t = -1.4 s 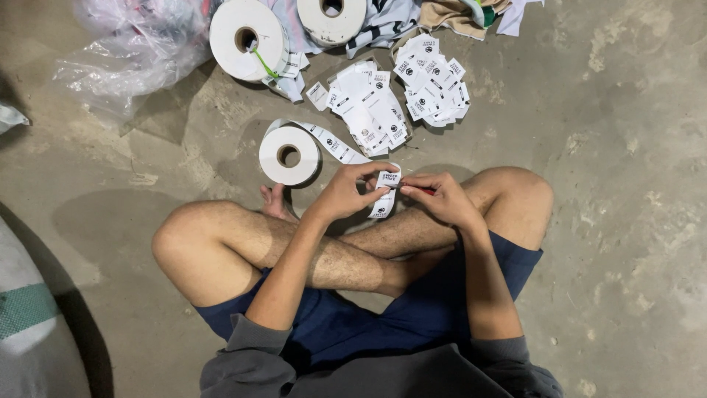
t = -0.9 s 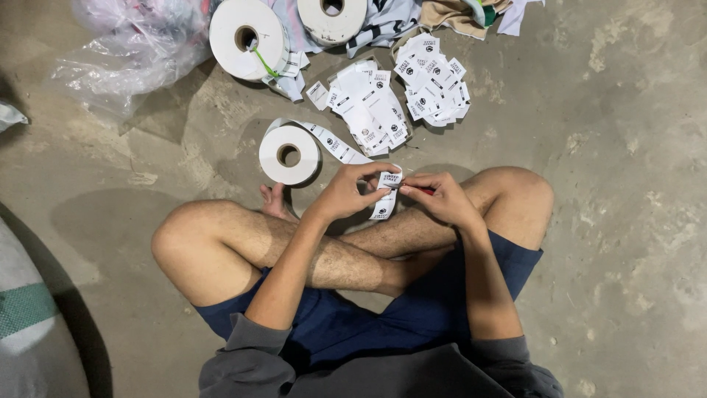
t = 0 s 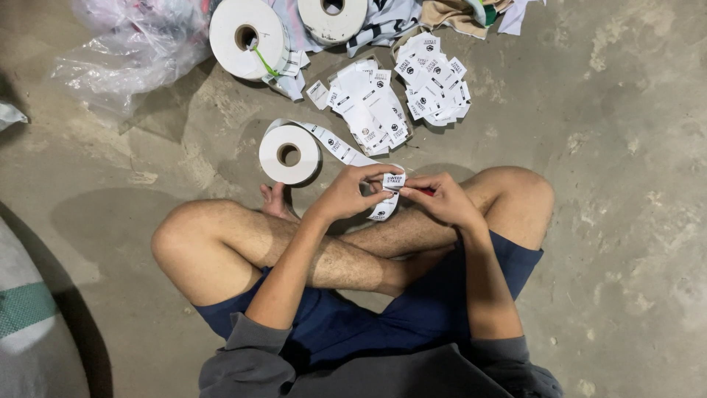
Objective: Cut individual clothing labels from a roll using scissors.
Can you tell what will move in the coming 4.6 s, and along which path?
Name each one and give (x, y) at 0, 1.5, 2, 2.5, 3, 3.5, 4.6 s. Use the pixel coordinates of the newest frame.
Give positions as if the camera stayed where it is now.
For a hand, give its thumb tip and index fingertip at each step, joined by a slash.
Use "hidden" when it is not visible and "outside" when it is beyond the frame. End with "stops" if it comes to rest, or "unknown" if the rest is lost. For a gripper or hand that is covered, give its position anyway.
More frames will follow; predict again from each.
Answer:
red thread snips: (421, 190) (466, 110) (462, 114) (445, 162) (419, 167) (411, 172) (411, 182)
strip of printed labels: (390, 180) (335, 143) (361, 149) (387, 162) (383, 162) (379, 162) (384, 171)
single white clothing label: hidden (431, 118) (437, 99) (437, 99) (437, 99) (437, 99) hidden
left hand: (392, 197)/(401, 171) (356, 147)/(358, 136) (379, 164)/(367, 135) (392, 175)/(386, 164) (381, 168)/(377, 141) (377, 174)/(377, 149) (384, 185)/(389, 162)
right hand: (398, 192)/(391, 190) (447, 111)/(448, 121) (452, 116)/(443, 127) (405, 166)/(436, 174) (390, 180)/(415, 185) (412, 165)/(403, 179) (401, 183)/(394, 175)

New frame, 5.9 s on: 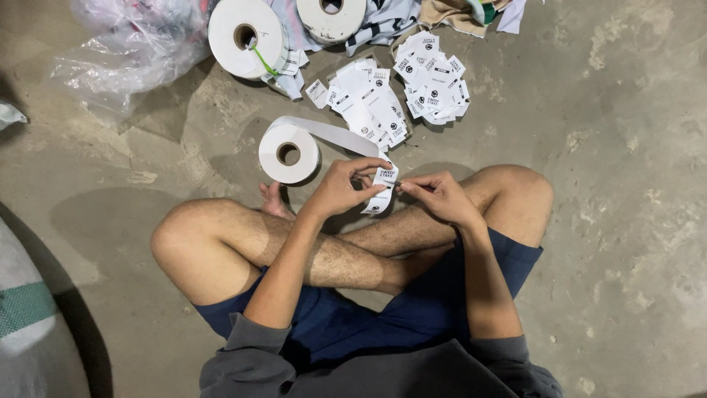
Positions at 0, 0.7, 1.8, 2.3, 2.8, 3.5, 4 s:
red thread snips: (409, 186) (407, 185) (407, 185) (406, 183) (437, 157) (420, 163) (434, 163)
strip of printed labels: (383, 175) (384, 175) (386, 175) (385, 166) (351, 132) (369, 144) (367, 142)
single white clothing label: hidden hidden hidden (377, 201) (394, 174) hidden hidden
left hand: (384, 190)/(391, 165) (384, 191)/(391, 165) (384, 191)/(392, 166) (384, 187)/(389, 158) (383, 169)/(380, 146) (381, 173)/(374, 154) (316, 163)/(301, 132)
right hand: (401, 187)/(393, 184) (400, 186)/(392, 184) (391, 187)/(383, 183) (398, 179)/(392, 183) (394, 162)/(412, 171) (415, 166)/(427, 167) (384, 164)/(400, 150)

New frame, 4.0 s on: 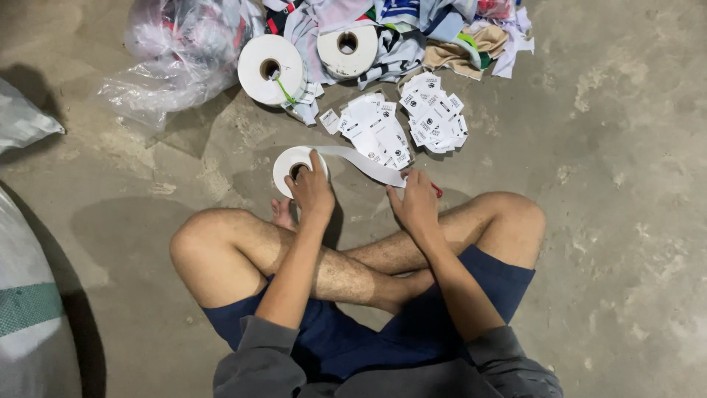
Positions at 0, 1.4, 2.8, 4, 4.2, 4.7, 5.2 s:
white label roll: (299, 172) (356, 172) (362, 163) (360, 167) (354, 168) (345, 155) (348, 169)
strip of printed labels: (373, 168) (413, 187) (390, 208) (393, 204) (412, 187) (416, 188) (419, 184)
left hand: (324, 186)/(312, 156) (301, 151)/(333, 131) (369, 173)/(335, 132) (347, 151)/(346, 135) (326, 148)/(335, 137) (313, 148)/(315, 126) (316, 149)/(327, 142)
right hand: (388, 190)/(404, 177) (374, 197)/(411, 144) (366, 194)/(384, 175) (397, 184)/(402, 181) (430, 169)/(456, 162) (365, 197)/(368, 191) (439, 170)/(482, 159)

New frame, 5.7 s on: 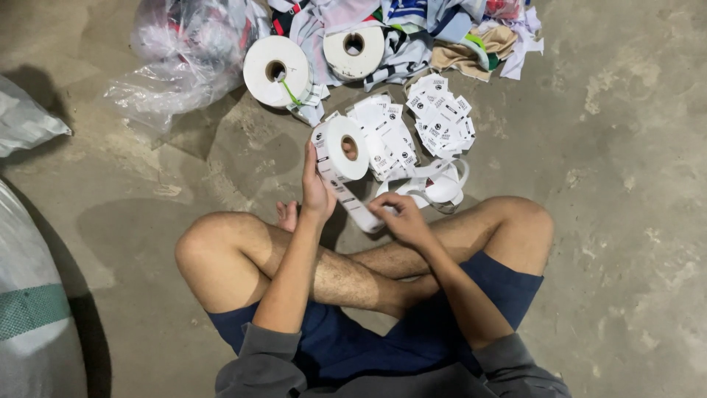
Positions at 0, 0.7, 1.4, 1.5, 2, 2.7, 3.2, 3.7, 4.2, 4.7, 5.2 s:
white label roll: (341, 149) (348, 162) (314, 141) (302, 143) (299, 165) stops
strip of printed labels: (409, 191) (411, 184) (392, 179) (393, 178) (396, 186) (379, 176) (379, 173) (390, 180) (395, 185) (381, 174) (385, 176)
left hand: (309, 142)/(323, 126) (317, 143)/(327, 141) (320, 137)/(287, 122) (323, 139)/(284, 124) (326, 165)/(298, 133) (340, 162)/(348, 143) (345, 161)/(352, 144) (373, 179)/(393, 163) (383, 184)/(403, 176) (350, 162)/(362, 144) (375, 178)/(393, 168)
right hand: (364, 210)/(364, 210) (428, 164)/(480, 148) (392, 189)/(387, 194) (406, 180)/(405, 186) (405, 180)/(405, 183) (391, 192)/(393, 190) (392, 189)/(393, 186) (392, 187)/(392, 181) (398, 182)/(397, 178) (406, 180)/(397, 178) (380, 192)/(393, 180)

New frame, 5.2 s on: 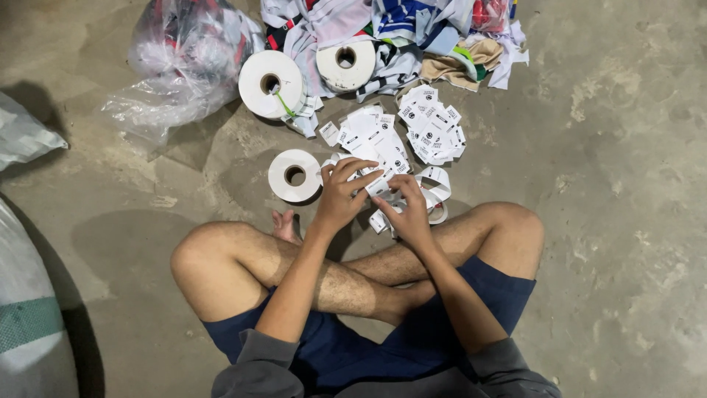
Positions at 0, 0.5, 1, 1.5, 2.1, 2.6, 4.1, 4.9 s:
strip of printed labels: (377, 184) (379, 180) (352, 184) (371, 186) (375, 187) (381, 192) (378, 194) (369, 179)
left hand: (367, 185)/(384, 175) (346, 178)/(347, 156) (299, 164)/(299, 143) (337, 168)/(343, 157) (353, 186)/(366, 169) (366, 195)/(386, 180) (362, 196)/(383, 182) (342, 170)/(351, 156)
right hand: (373, 199)/(385, 187) (390, 188)/(386, 194) (379, 205)/(377, 206) (383, 204)/(382, 205) (382, 201)/(378, 202) (385, 198)/(381, 200) (381, 204)/(374, 209) (381, 199)/(393, 169)

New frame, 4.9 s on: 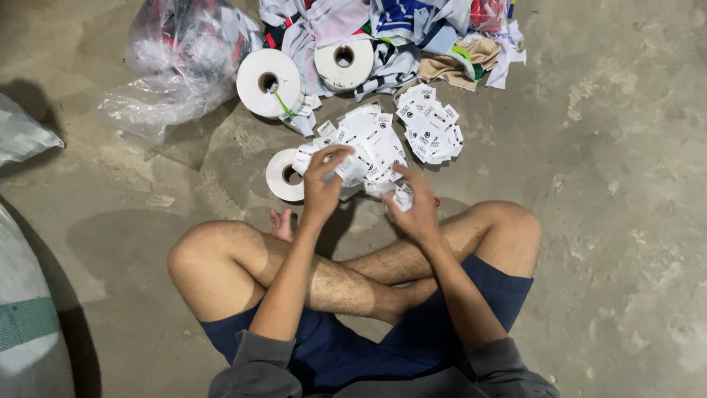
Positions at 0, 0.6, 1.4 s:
strip of printed labels: (369, 177) (382, 184) (356, 185)
left hand: (343, 168)/(351, 153) (381, 195)/(387, 182) (325, 157)/(328, 155)
right hand: (381, 197)/(393, 166) (411, 178)/(409, 177) (385, 190)/(380, 185)

